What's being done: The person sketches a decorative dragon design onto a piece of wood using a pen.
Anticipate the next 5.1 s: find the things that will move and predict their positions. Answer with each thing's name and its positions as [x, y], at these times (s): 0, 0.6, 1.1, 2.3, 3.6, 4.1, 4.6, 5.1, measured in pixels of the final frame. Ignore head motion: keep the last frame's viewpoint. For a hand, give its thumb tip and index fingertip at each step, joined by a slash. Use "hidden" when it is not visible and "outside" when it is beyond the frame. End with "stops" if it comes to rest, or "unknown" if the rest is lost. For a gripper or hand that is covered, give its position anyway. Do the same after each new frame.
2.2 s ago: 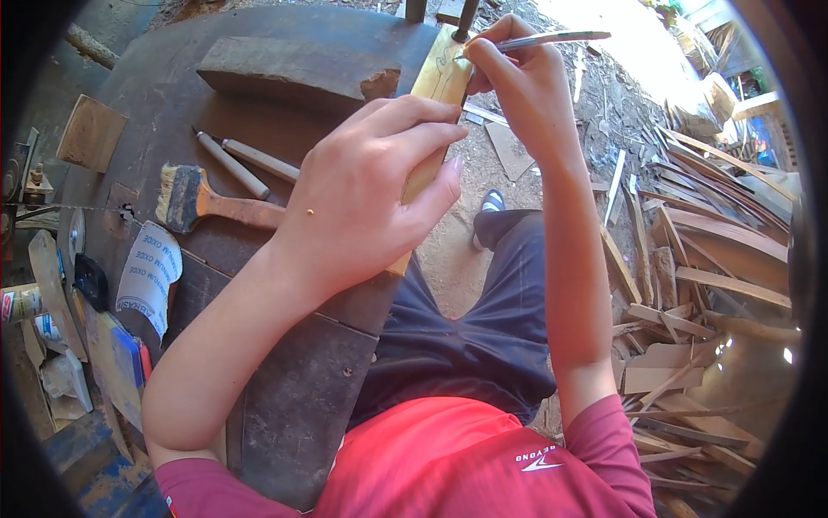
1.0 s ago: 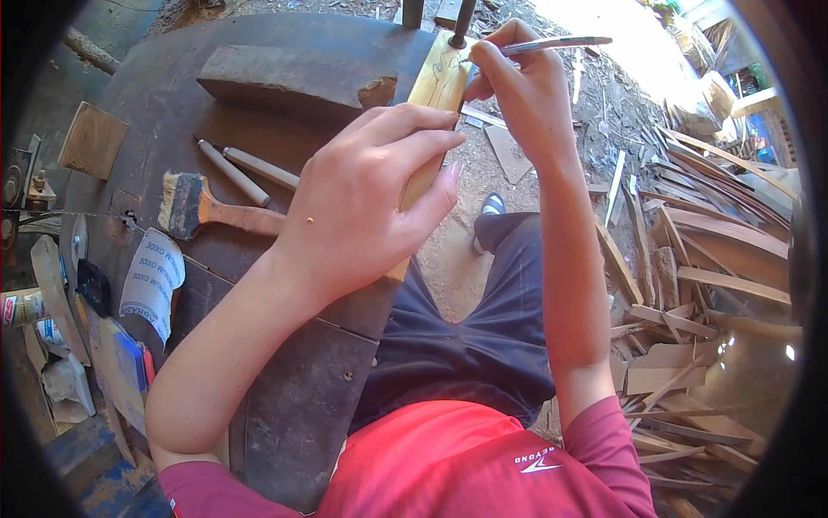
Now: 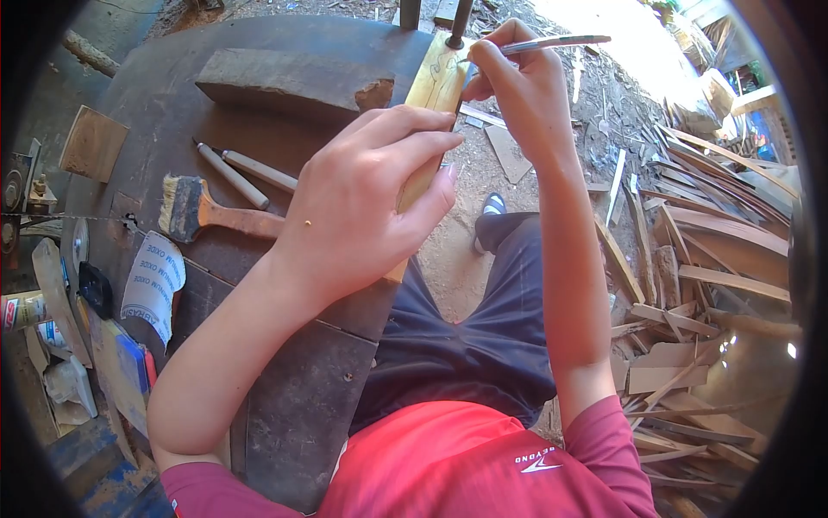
clear blue ballpoint pen: [534, 44] [529, 47] [530, 45] [531, 50] [531, 49] [535, 44] [527, 50] [554, 60]
right hand: [475, 48]/[477, 55] [468, 52]/[471, 60] [470, 49]/[475, 58] [471, 57]/[475, 66] [472, 55]/[475, 65] [474, 50]/[478, 59] [463, 59]/[467, 70] [495, 52]/[486, 59]

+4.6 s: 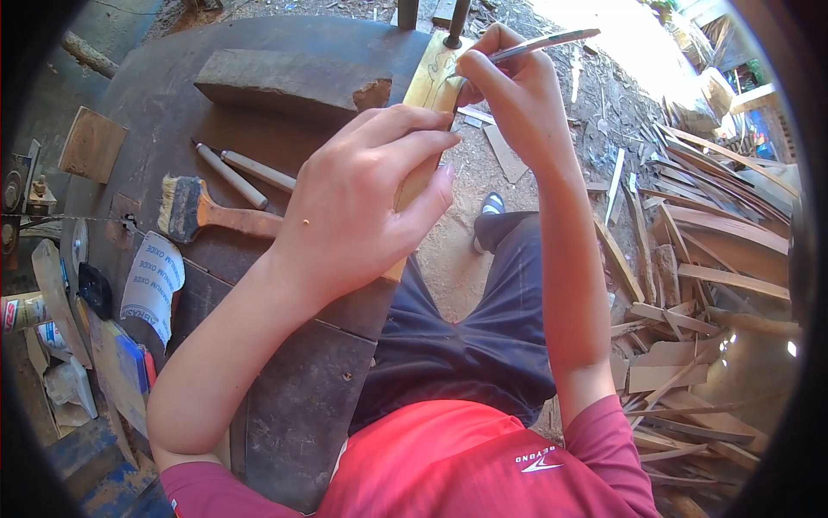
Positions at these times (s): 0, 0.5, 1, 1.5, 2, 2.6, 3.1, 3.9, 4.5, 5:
clear blue ballpoint pen: [524, 49] [551, 59] [553, 105] [543, 60] [522, 41] [515, 38] [528, 51] [513, 48] stops
right hand: [460, 59]/[464, 69] [491, 51]/[483, 58] [506, 87]/[510, 76] [481, 59]/[484, 51] [462, 56]/[464, 48] [458, 50]/[457, 48] [473, 53]/[472, 53] [455, 46]/[452, 61] [449, 45]/[451, 61] [447, 46]/[452, 63]

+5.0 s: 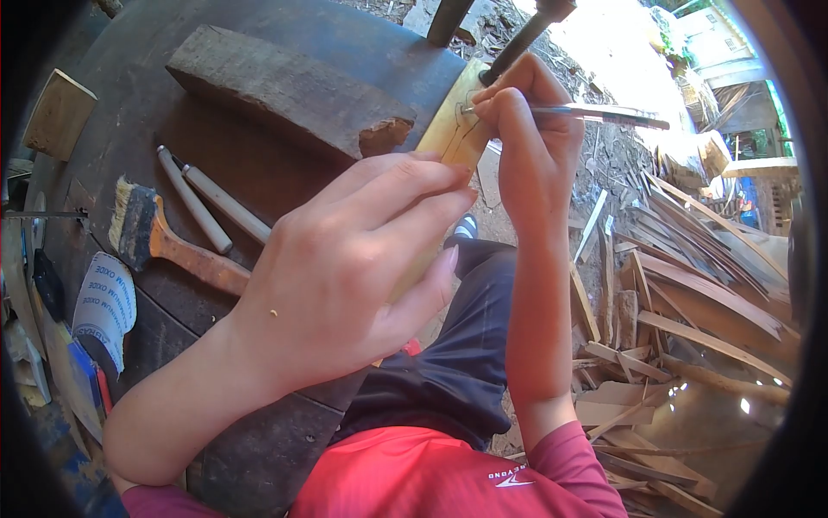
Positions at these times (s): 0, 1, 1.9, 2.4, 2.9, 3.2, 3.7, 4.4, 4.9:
clear blue ballpoint pen: [567, 111] [565, 107] [562, 106] [563, 107] [566, 104] [566, 105] [591, 140] [585, 183] [584, 112]
left hand: [432, 256]/[465, 196] [432, 254]/[464, 198] [431, 255]/[462, 198] [432, 253]/[463, 196] [433, 253]/[466, 198] [430, 254]/[466, 196] [429, 255]/[471, 197] [444, 254]/[483, 200] [448, 254]/[473, 198]
right hand: [489, 89]/[487, 110] [494, 86]/[485, 103] [485, 82]/[482, 105] [486, 85]/[481, 106] [498, 84]/[488, 102] [496, 84]/[486, 105] [531, 111]/[528, 107] [535, 134]/[534, 127] [525, 85]/[514, 103]

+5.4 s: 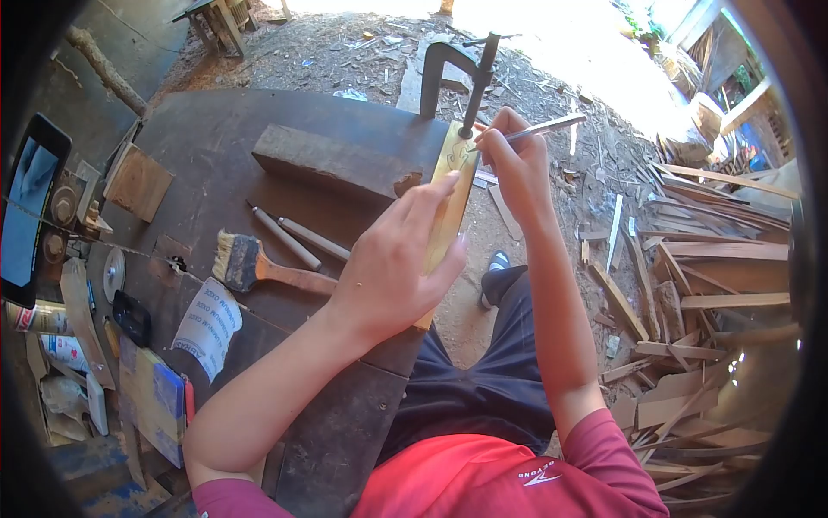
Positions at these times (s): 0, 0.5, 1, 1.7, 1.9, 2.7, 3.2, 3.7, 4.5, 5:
clear blue ballpoint pen: [527, 132] [525, 134] [524, 134] [526, 131] [524, 131] [522, 126] [548, 141] [593, 221] [571, 269] [482, 302]
left hand: [457, 239]/[453, 171] [455, 236]/[430, 153] [456, 239]/[436, 158] [456, 238]/[440, 158] [456, 237]/[440, 158] [453, 238]/[442, 159] [456, 239]/[443, 168] [435, 275]/[423, 208] [299, 429]/[294, 405] [420, 380]/[385, 326]
right hand: [484, 133]/[484, 148] [481, 138]/[480, 147] [480, 136]/[481, 149] [480, 132]/[479, 143] [478, 132]/[474, 136] [474, 127]/[476, 136] [508, 136]/[500, 142] [546, 198]/[542, 188] [548, 223]/[536, 209] [436, 300]/[433, 254]

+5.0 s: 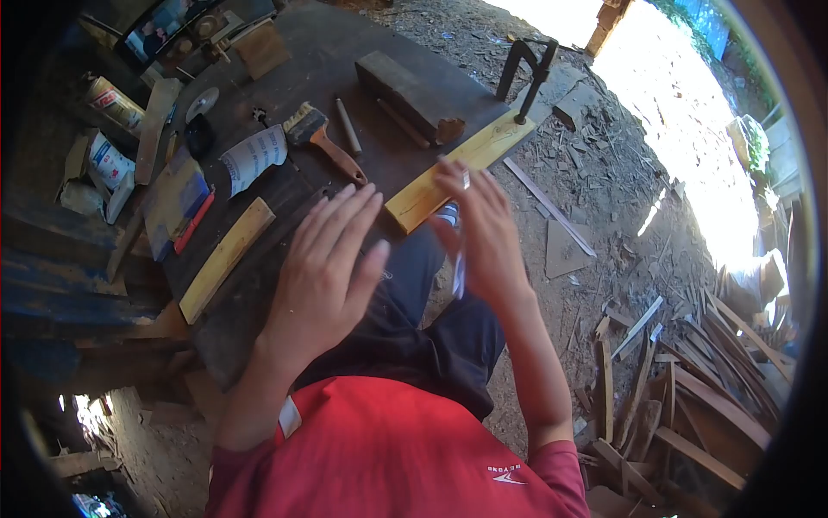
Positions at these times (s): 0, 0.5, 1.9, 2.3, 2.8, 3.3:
clear blue ballpoint pen: [462, 240] [519, 271] [420, 262] stops
left hand: [375, 247]/[374, 196] [438, 233]/[434, 182] [306, 335]/[323, 288] [386, 206]/[403, 170] [390, 199]/[406, 176] [391, 194]/[408, 171]
right hand: [427, 218]/[441, 178] [486, 229]/[479, 217] [399, 214]/[391, 215] stops

